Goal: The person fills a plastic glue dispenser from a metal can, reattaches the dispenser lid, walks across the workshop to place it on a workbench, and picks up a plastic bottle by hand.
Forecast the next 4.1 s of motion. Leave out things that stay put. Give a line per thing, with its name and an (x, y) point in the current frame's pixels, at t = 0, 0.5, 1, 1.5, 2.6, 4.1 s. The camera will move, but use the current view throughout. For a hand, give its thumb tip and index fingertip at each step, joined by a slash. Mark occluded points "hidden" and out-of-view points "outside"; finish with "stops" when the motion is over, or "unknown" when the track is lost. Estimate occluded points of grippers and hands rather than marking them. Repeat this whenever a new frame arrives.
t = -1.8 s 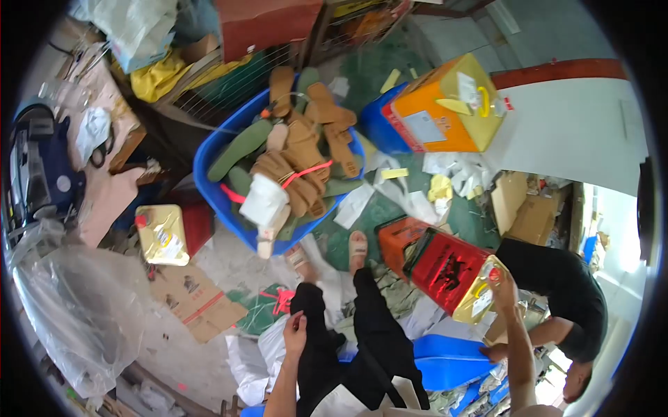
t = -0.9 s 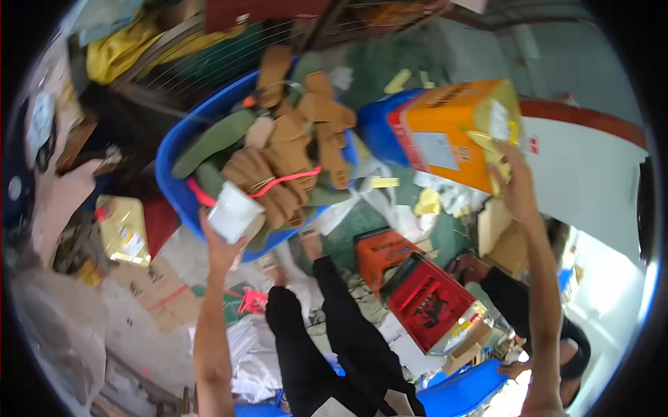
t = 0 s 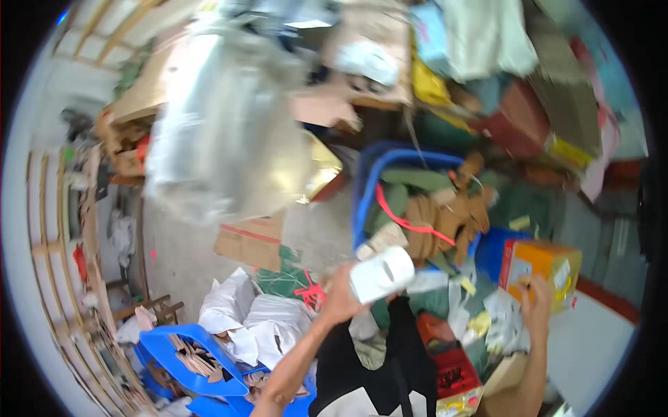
white plastic glue dispenser: (381, 274) (249, 305) (162, 255) (126, 214) (104, 208) (155, 392)
yellow glue brush: (524, 286) (251, 281) (185, 241) (149, 210) (126, 213) (171, 391)
white cone-shaped dispenser lid: hidden (188, 80) (188, 80) (188, 80) (191, 83) (127, 340)
left hand: (372, 301)/(357, 264) (236, 341)/(205, 305) (151, 278)/(128, 249) (116, 232)/(104, 210) (96, 218)/(90, 213) (148, 392)/(152, 400)
right hand: (524, 287)/(523, 284) (161, 323)/(151, 312) (128, 250)/(129, 244) (105, 210)/(106, 209) (198, 76)/(211, 71) (129, 341)/(129, 337)

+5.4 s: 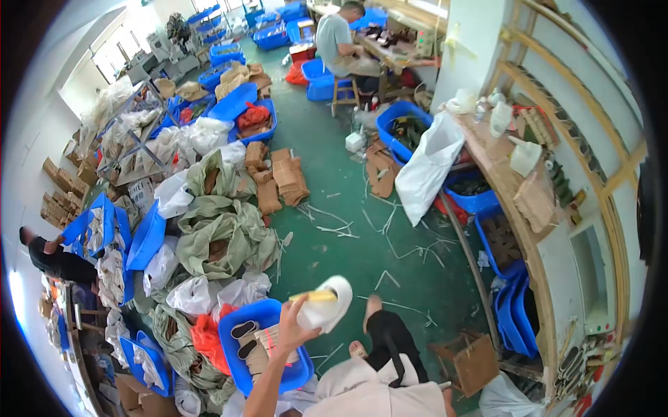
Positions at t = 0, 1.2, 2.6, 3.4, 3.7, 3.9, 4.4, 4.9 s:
white plastic glue dispenser: (325, 305) (273, 72) (253, 36) (269, 17) (287, 11) (298, 8) (320, 7) (331, 10)
yellow glue brush: (314, 296) (269, 70) (251, 36) (268, 16) (287, 9) (299, 6) (321, 5) (331, 9)
white cone-shaped dispenser lid: hidden hidden (302, 44) (277, 46) (284, 40) (292, 25) (267, 36) (286, 26)
left hand: (319, 329)/(307, 296) (269, 73)/(265, 67) (251, 35)/(249, 33) (264, 17)/(267, 14) (282, 11)/(286, 8) (293, 7)/(298, 5) (317, 5)/(322, 4) (330, 7)/(332, 8)
right hand: (432, 385)/(437, 386) (349, 132)/(359, 137) (298, 39)/(303, 40) (277, 41)/(278, 43) (284, 35)/(286, 37) (291, 20)/(293, 21) (269, 33)/(267, 34) (288, 24)/(287, 25)

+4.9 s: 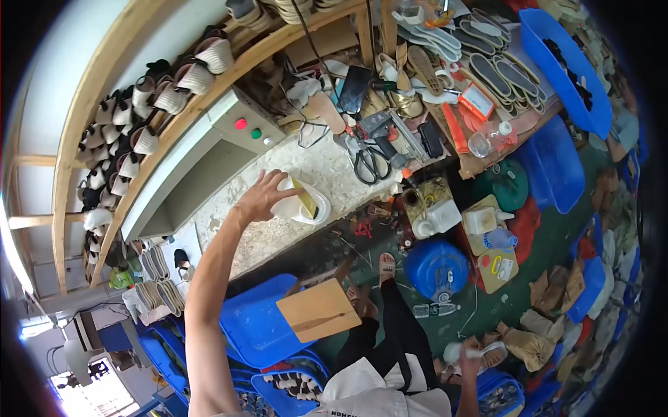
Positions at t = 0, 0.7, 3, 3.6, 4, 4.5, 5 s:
white cone-shaped dispenser lid: (456, 353) (339, 171) hidden hidden (331, 167) stops
clear water bottle with green label: (434, 310) hidden (445, 312) (423, 327) (425, 292) (382, 233) (391, 226)
left hand: (270, 214)/(302, 190) (283, 237)/(282, 205) (325, 272)/(318, 275) (315, 288)/(302, 292) (318, 266)/(317, 263) (324, 251)/(324, 249) (333, 245)/(333, 244)
right hand: (461, 350)/(464, 349) (337, 177)/(339, 160) (428, 310)/(431, 317) (412, 327)/(426, 334) (411, 296)/(435, 296) (376, 237)/(388, 229) (390, 230)/(399, 221)

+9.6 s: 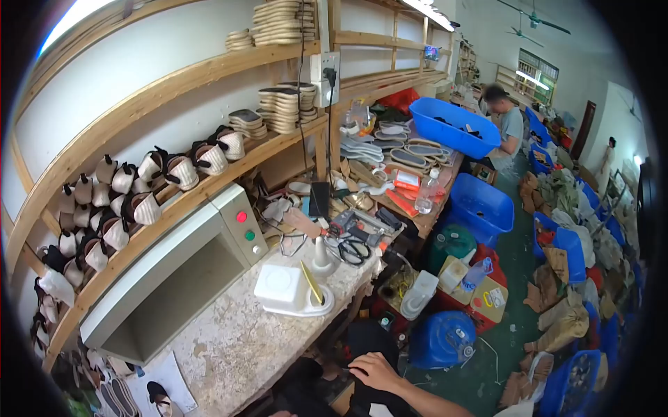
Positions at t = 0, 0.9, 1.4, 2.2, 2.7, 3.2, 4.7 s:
left hand: (294, 415)/outside (330, 392)/(329, 389) (332, 382)/(334, 377) (345, 381)/(351, 376) (356, 380)/(357, 376) (503, 401)/(505, 399) (555, 240)/(551, 238)
right hand: (353, 372)/(351, 367) (403, 360)/(404, 354) (402, 343)/(403, 337) (408, 338)/(410, 329) (430, 373)/(431, 368) (521, 394)/(511, 396) (578, 257)/(576, 262)

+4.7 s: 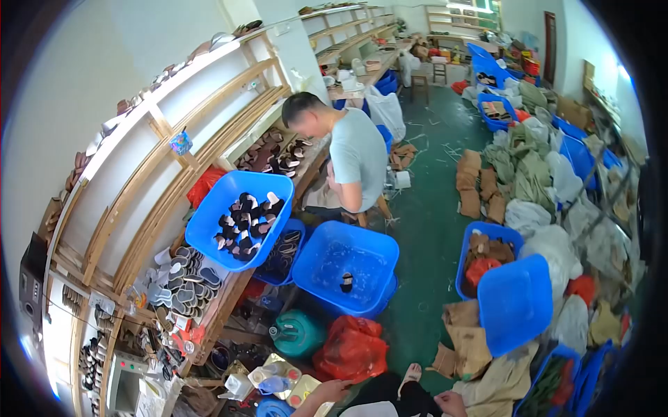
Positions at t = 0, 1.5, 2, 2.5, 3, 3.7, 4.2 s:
red bottle with white cap: hidden (362, 162) (360, 162) (357, 162) (380, 112) (400, 207) (348, 412)
left hand: (348, 392)/(353, 380) (390, 167)/(387, 170) unknown
right hand: (436, 397)/(439, 396) (447, 171)/(454, 174) unknown

